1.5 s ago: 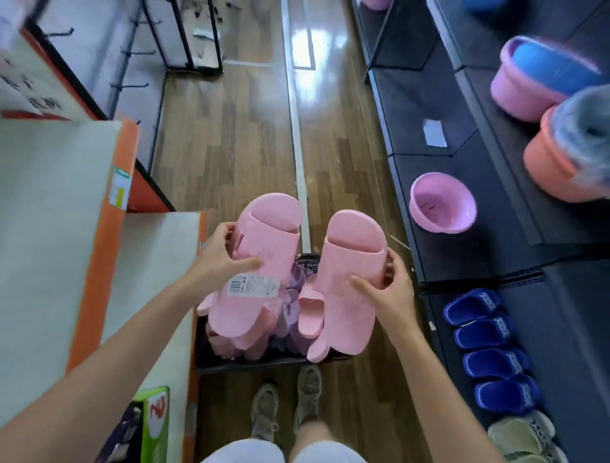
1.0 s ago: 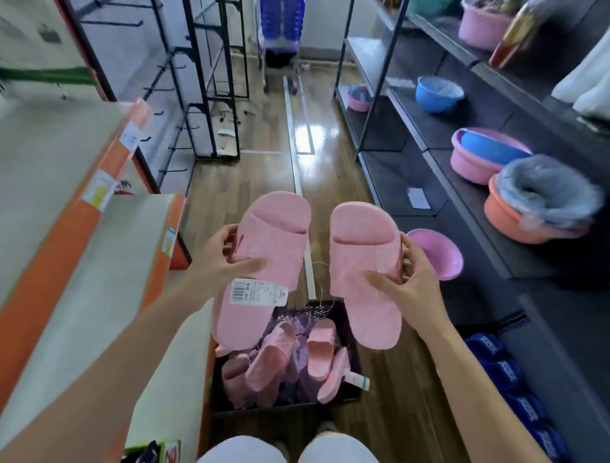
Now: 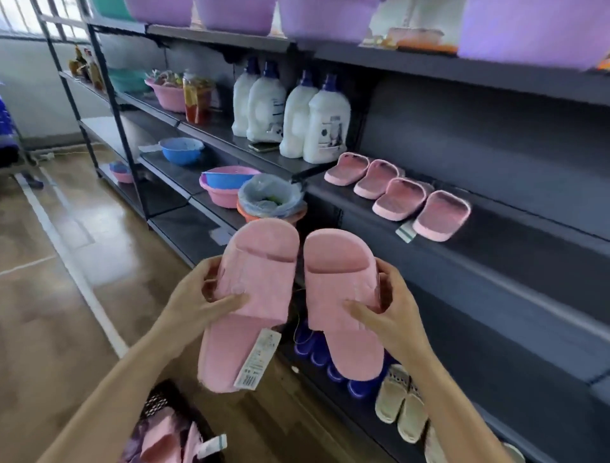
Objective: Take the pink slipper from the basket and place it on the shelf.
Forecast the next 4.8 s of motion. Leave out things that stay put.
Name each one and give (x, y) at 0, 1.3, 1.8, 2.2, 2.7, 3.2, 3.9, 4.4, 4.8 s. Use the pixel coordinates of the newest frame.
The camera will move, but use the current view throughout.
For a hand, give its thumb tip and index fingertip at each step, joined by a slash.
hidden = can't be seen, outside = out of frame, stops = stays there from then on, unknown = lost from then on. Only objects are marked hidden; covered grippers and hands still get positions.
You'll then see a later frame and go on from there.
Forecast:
pink quilted slipper with barcode tag: (248, 305) (471, 246) (490, 234) (477, 248) (484, 236) (484, 236) (484, 236) (484, 236) hidden
pink quilted slipper: (344, 302) (541, 286) (553, 270) (542, 280) (549, 262) (549, 262) (549, 262) (549, 262) hidden
left hand: (247, 300)/(236, 259) (487, 221)/(485, 220) (510, 200)/(501, 209) (490, 212)/(499, 211) (487, 217)/(487, 215) (430, 219)/(434, 214) (390, 259)/(392, 248) (273, 356)/(275, 336) (80, 421)/(92, 391)
right hand: (342, 304)/(365, 259) (558, 261)/(598, 250) (579, 233)/(586, 235) (574, 240)/(567, 243) (536, 238)/(560, 226) (498, 253)/(519, 238) (472, 310)/(485, 289) (373, 385)/(377, 344) (210, 401)/(219, 346)

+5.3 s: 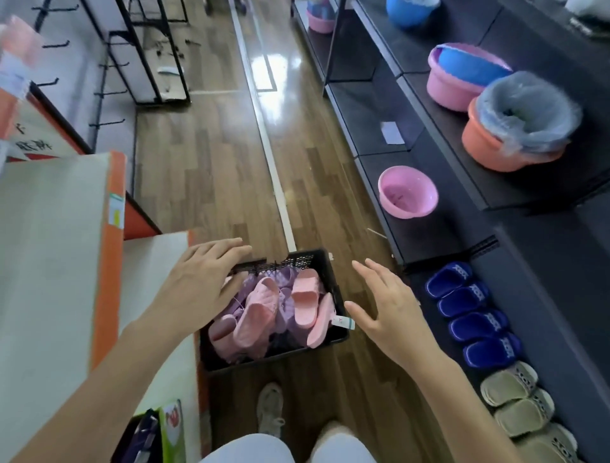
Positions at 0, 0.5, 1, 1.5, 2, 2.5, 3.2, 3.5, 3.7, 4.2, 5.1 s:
pink slipper with logo tag: hidden (218, 289) (218, 289) (221, 292) (227, 291) (233, 292) (208, 243) (213, 218) (255, 201) (559, 283) outside
pink quilted slipper: (256, 311) (256, 311) (256, 311) (256, 312) (260, 312) (277, 304) (289, 264) (309, 254) (349, 252) (580, 345) outside
left hand: (244, 271)/(246, 258) (203, 288)/(202, 278) (207, 301)/(206, 294) (209, 304)/(205, 306) (228, 303)/(228, 306) (228, 311)/(223, 309) (207, 273)/(199, 260) (198, 261)/(197, 234) (224, 252)/(228, 216) (467, 335)/(439, 262) outside
right hand: (344, 298)/(351, 256) (282, 298)/(283, 268) (270, 295)/(276, 285) (259, 303)/(266, 305) (257, 309)/(269, 301) (272, 297)/(287, 290) (282, 248)/(301, 237) (305, 235)/(326, 221) (351, 235)/(368, 217) outside unknown

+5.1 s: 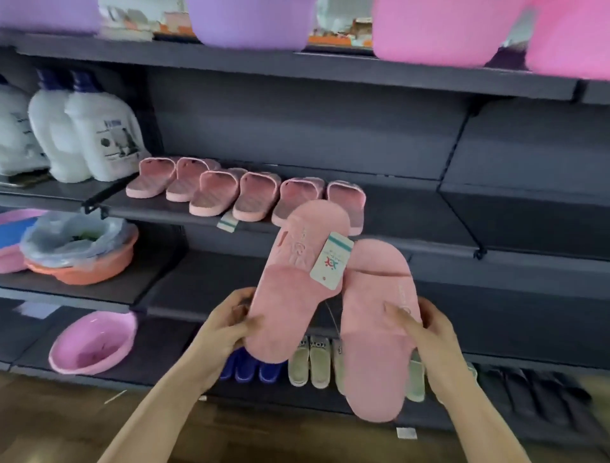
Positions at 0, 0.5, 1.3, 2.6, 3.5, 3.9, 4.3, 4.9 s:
pink slipper with logo tag: (295, 280) (334, 235) (407, 208) (389, 208) (389, 208) (389, 208) hidden hidden
pink quilted slipper: (378, 328) (400, 288) (452, 238) (433, 221) (433, 221) (433, 221) hidden hidden
left hand: (264, 324)/(266, 294) (307, 260)/(311, 241) (394, 217)/(401, 208) (387, 219)/(378, 203) (279, 313)/(268, 282) (210, 404)/(189, 360) outside unknown
right hand: (378, 303)/(389, 294) (402, 263)/(416, 261) (459, 207)/(465, 213) (439, 219)/(445, 201) (383, 302)/(383, 272) (341, 348)/(327, 303) outside/(233, 435) outside

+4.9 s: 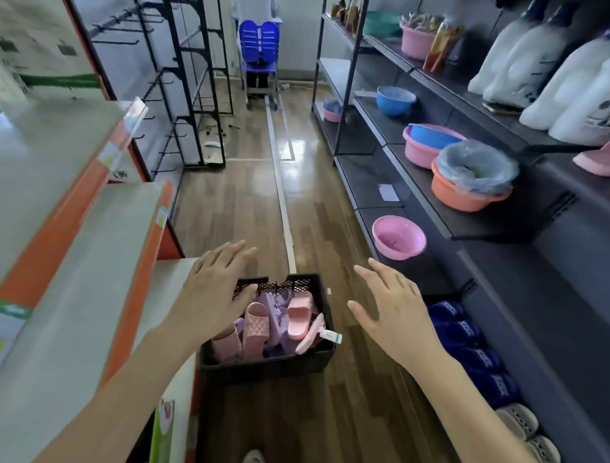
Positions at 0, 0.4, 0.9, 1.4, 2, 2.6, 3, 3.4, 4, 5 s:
pink quilted slipper with lettering: (299, 314) (299, 314) (299, 314) (299, 314) (300, 314) (292, 311) (276, 307) (267, 299) (278, 229) (428, 222)
pink slipper with ribbed sole: (311, 334) (311, 334) (311, 334) (311, 334) (311, 334) (311, 333) (314, 328) (306, 294) (318, 229) (490, 275)
left hand: (256, 283)/(254, 253) (226, 269)/(227, 243) (271, 261)/(272, 247) (295, 279)/(296, 270) (298, 305)/(293, 309) (296, 306)/(284, 301) (281, 298)/(269, 299) (267, 292)/(262, 289) (282, 217)/(273, 218) (442, 202)/(439, 190)
right hand: (350, 307)/(357, 273) (300, 273)/(306, 246) (322, 258)/(326, 241) (336, 285)/(340, 274) (318, 317)/(323, 310) (314, 325)/(324, 319) (310, 320)/(324, 314) (304, 295)/(316, 282) (314, 231)/(329, 213) (488, 276)/(540, 255)

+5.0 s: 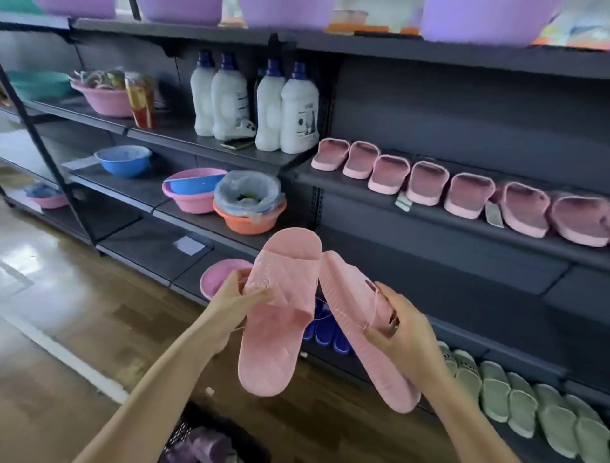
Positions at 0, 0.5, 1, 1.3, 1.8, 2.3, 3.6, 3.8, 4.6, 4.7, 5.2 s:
pink quilted slipper with lettering: (279, 310) (495, 352) outside outside outside outside outside outside hidden hidden hidden
pink slipper with ribbed sole: (365, 327) outside outside outside outside outside outside outside hidden hidden hidden
left hand: (278, 286)/(263, 271) (513, 330)/(476, 302) outside outside outside outside outside outside (547, 308)/(490, 293) (527, 319)/(466, 304) (460, 421)/(401, 417)
right hand: (361, 325)/(373, 278) outside outside outside outside outside outside outside (580, 284)/(557, 248) (548, 285)/(524, 249) (445, 338)/(413, 310)

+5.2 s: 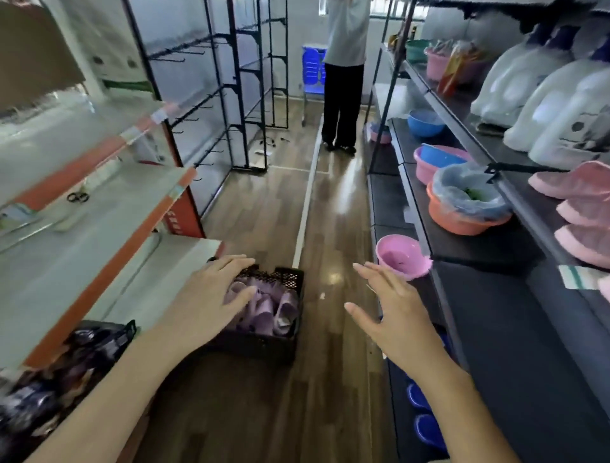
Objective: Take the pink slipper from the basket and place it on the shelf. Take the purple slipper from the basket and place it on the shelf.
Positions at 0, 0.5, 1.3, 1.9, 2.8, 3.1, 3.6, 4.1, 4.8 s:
pink slide slipper: hidden (207, 305) (207, 305) (207, 305) (209, 304) (206, 299) (202, 263) (193, 202) (185, 141)
pink quilted slide slipper: hidden (232, 303) (232, 303) (232, 303) (233, 305) (233, 302) (235, 261) (225, 202) (222, 147)
left hand: (261, 286)/(259, 259) (159, 255)/(162, 241) (137, 218)/(142, 207) (184, 241)/(187, 236) (211, 292)/(211, 293) (207, 286)/(208, 287) (202, 250)/(205, 250) (193, 187)/(197, 191) (199, 124)/(188, 130)
right hand: (345, 302)/(351, 261) (230, 265)/(236, 235) (181, 222)/(188, 207) (221, 242)/(227, 233) (239, 289)/(244, 284) (238, 287)/(240, 290) (240, 248)/(242, 249) (233, 192)/(235, 191) (240, 136)/(239, 132)

